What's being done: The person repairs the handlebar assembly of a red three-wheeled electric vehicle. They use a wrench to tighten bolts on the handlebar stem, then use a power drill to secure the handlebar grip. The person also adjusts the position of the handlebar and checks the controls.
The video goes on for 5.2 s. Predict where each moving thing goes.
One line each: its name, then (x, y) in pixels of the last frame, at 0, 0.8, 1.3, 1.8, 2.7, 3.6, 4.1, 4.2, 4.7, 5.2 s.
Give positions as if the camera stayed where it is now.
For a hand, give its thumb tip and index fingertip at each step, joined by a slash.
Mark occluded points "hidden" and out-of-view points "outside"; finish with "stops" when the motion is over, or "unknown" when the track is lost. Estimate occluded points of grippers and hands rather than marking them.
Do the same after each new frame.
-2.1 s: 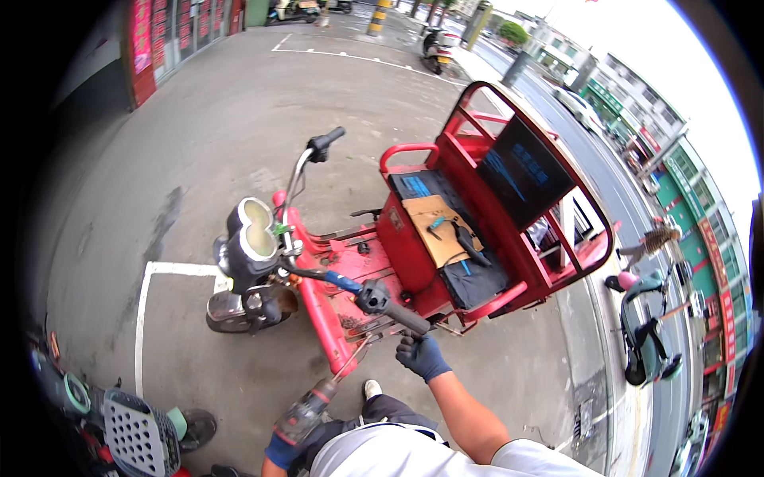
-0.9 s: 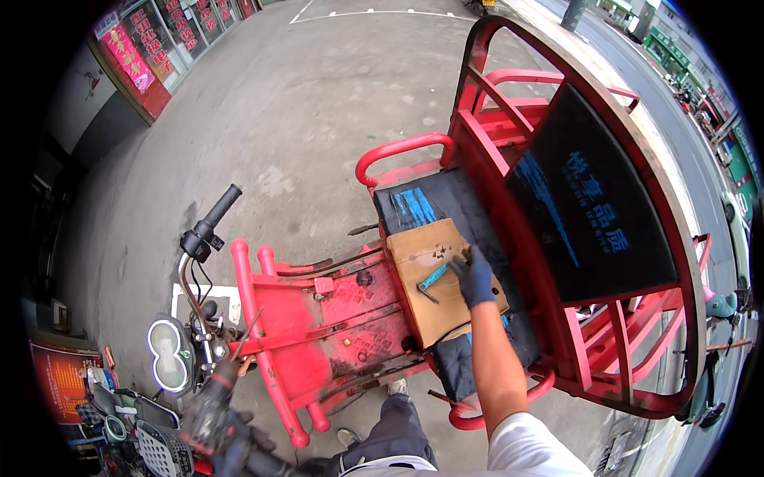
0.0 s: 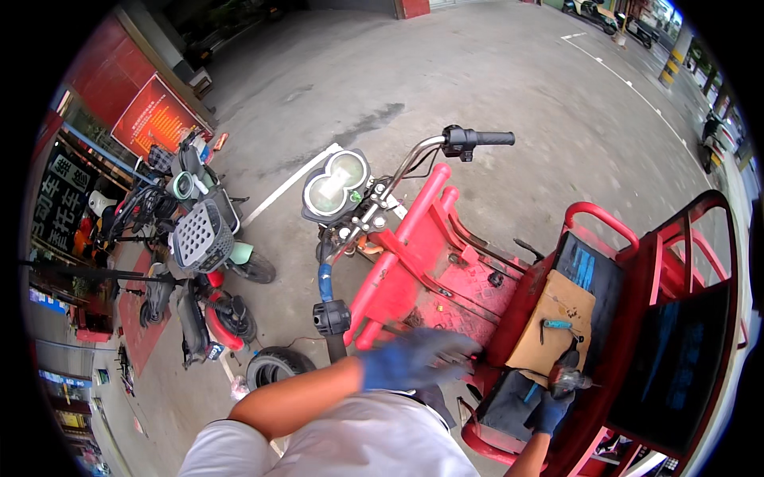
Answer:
cordless power drill: (563, 382) (543, 388) stops
black switch housing cover: (331, 317) (331, 313) (328, 310) (322, 311) (298, 328) (278, 328) (425, 389) (425, 405) (429, 377) (439, 356)
black wired switch housing half: (340, 316) (337, 313) (353, 308) (348, 316) stops
left hand: (459, 374)/(471, 348) (364, 336)/(343, 303) (361, 333)/(348, 304) (338, 329)/(328, 308) (291, 315)/(317, 312) (294, 310)/(316, 316) (338, 336)/(343, 332) (347, 337)/(349, 335) (336, 328)/(336, 331) (325, 325)/(331, 328)
right hand: (546, 390)/(573, 383) (355, 313)/(360, 299) (371, 296)/(361, 300) (348, 291)/(341, 297) (363, 300)/(348, 303) (302, 361)/(301, 331) (420, 389)/(430, 385) (419, 405)/(432, 407) (421, 375)/(438, 379) (438, 349)/(438, 348)

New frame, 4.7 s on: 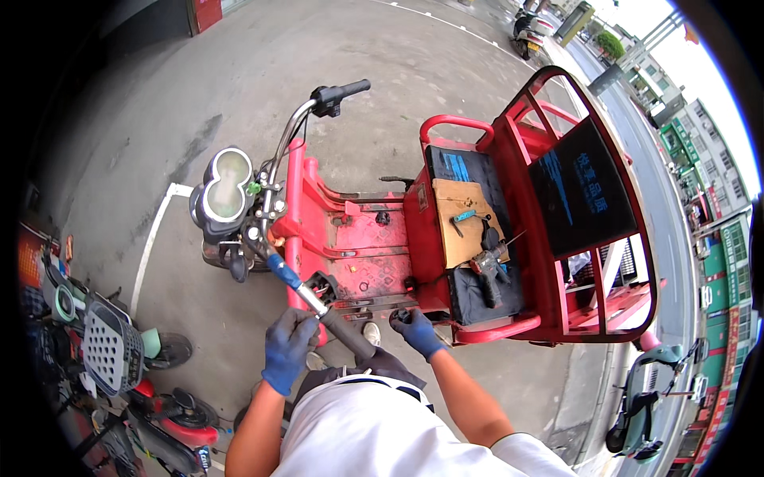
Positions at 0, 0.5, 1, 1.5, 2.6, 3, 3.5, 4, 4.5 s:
black switch housing cover: (401, 317) (387, 301) (390, 318) (387, 320) (442, 262) (401, 286) (411, 285) (340, 269) (340, 269)
left hand: (311, 321)/(312, 324) (302, 324)/(306, 325) (271, 271)/(278, 268) (273, 275)/(276, 279) (252, 278)/(251, 272) (254, 274)/(254, 270) (256, 275)/(257, 272) (384, 312)/(393, 301) (207, 340)/(206, 329)
right hand: (392, 322)/(405, 317) (387, 293)/(385, 294) (388, 312)/(389, 312) (389, 314)/(389, 312) (447, 250)/(448, 251) (411, 279)/(407, 270) (411, 285)/(418, 282) (373, 316)/(357, 286) (497, 235)/(504, 243)

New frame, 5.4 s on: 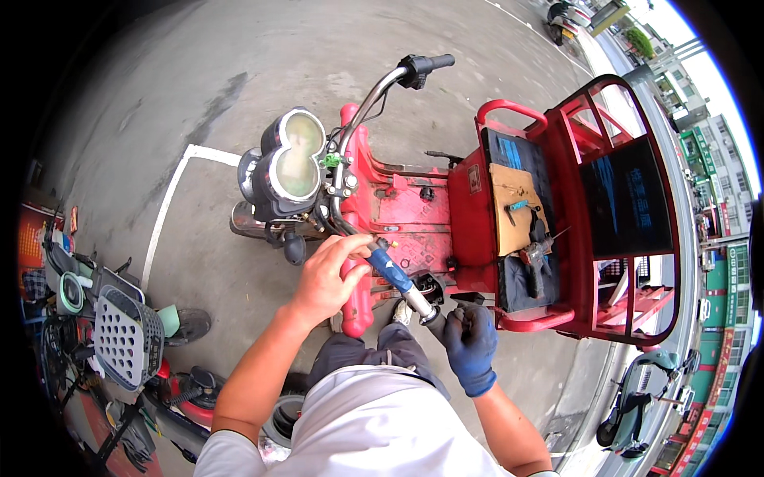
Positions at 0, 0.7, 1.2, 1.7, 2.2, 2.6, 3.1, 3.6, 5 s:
tricycle handlebar assembly: (339, 179) (340, 178) (342, 178) (342, 178) (346, 176) (345, 178) (346, 177) (348, 176) (355, 179)
left hand: (366, 268)/(368, 237) (361, 259)/(367, 267) (364, 256)/(367, 265) (368, 257)/(367, 264) (363, 252)/(365, 260) (374, 267)/(372, 270) (370, 261)/(364, 261) (368, 262)/(360, 260) (364, 265)/(359, 274)

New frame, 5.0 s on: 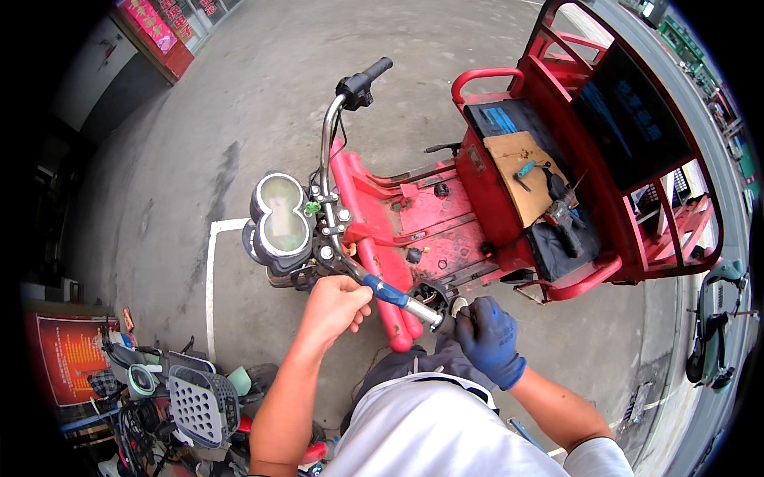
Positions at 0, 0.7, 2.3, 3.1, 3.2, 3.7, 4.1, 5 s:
tricycle handlebar assembly: (331, 221) (329, 216) hidden outside outside hidden hidden hidden
left hand: (368, 292)/(367, 301) (365, 287)/(371, 293) (655, 400)/(662, 385) outside outside outside outside outside
right hand: (465, 317)/(473, 316) (459, 315)/(469, 313) (621, 458)/(619, 456) outside outside outside outside outside

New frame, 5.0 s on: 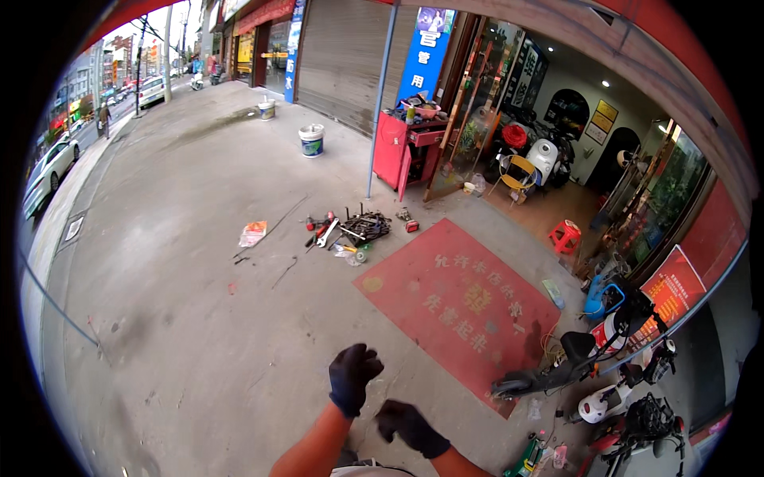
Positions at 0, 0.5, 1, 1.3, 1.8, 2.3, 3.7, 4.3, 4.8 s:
large metal scissors: hidden hidden hidden hidden hidden hidden (295, 203) (279, 391) outside
left hand: (363, 350)/(371, 345) (411, 211)/(447, 223) (366, 161)/(374, 167) (303, 259)/(303, 267) (365, 283)/(369, 283) (381, 266)/(385, 267) (460, 369)/(460, 366) (488, 466)/(485, 467) (480, 474)/(480, 469)
right hand: (381, 422)/(383, 424) (409, 255)/(402, 265) (362, 190)/(360, 196) (422, 236)/(424, 240) (396, 265)/(397, 268) (393, 260)/(394, 262) (298, 209)/(298, 209) (294, 391)/(280, 399) unknown

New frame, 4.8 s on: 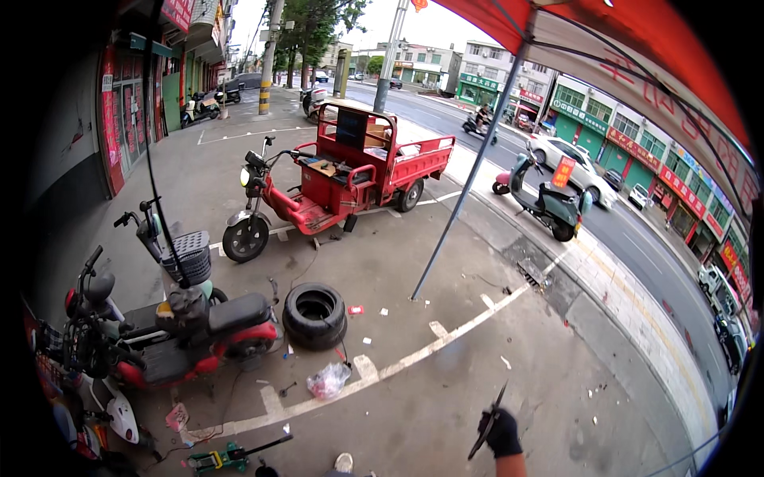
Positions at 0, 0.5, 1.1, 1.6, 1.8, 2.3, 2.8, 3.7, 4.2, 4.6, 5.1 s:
large metal scissors: (489, 421) (444, 313) (362, 187) (322, 159) (310, 161) (306, 160) (308, 158) (309, 161) (310, 172) (306, 170) (311, 163)
left hand: outside (321, 297)/(321, 301) (349, 178)/(352, 181) (313, 152)/(315, 157) (296, 162)/(297, 165) (289, 166)/(288, 166) stops
right hand: (494, 409)/(488, 409) (445, 305)/(437, 309) (371, 186)/(364, 190) (331, 159)/(323, 168) (315, 160)/(312, 166) (309, 157)/(309, 163) (311, 156)/(312, 162) (313, 158)/(314, 163) (313, 172)/(315, 173) (310, 170)/(312, 170) (311, 163)/(313, 164)

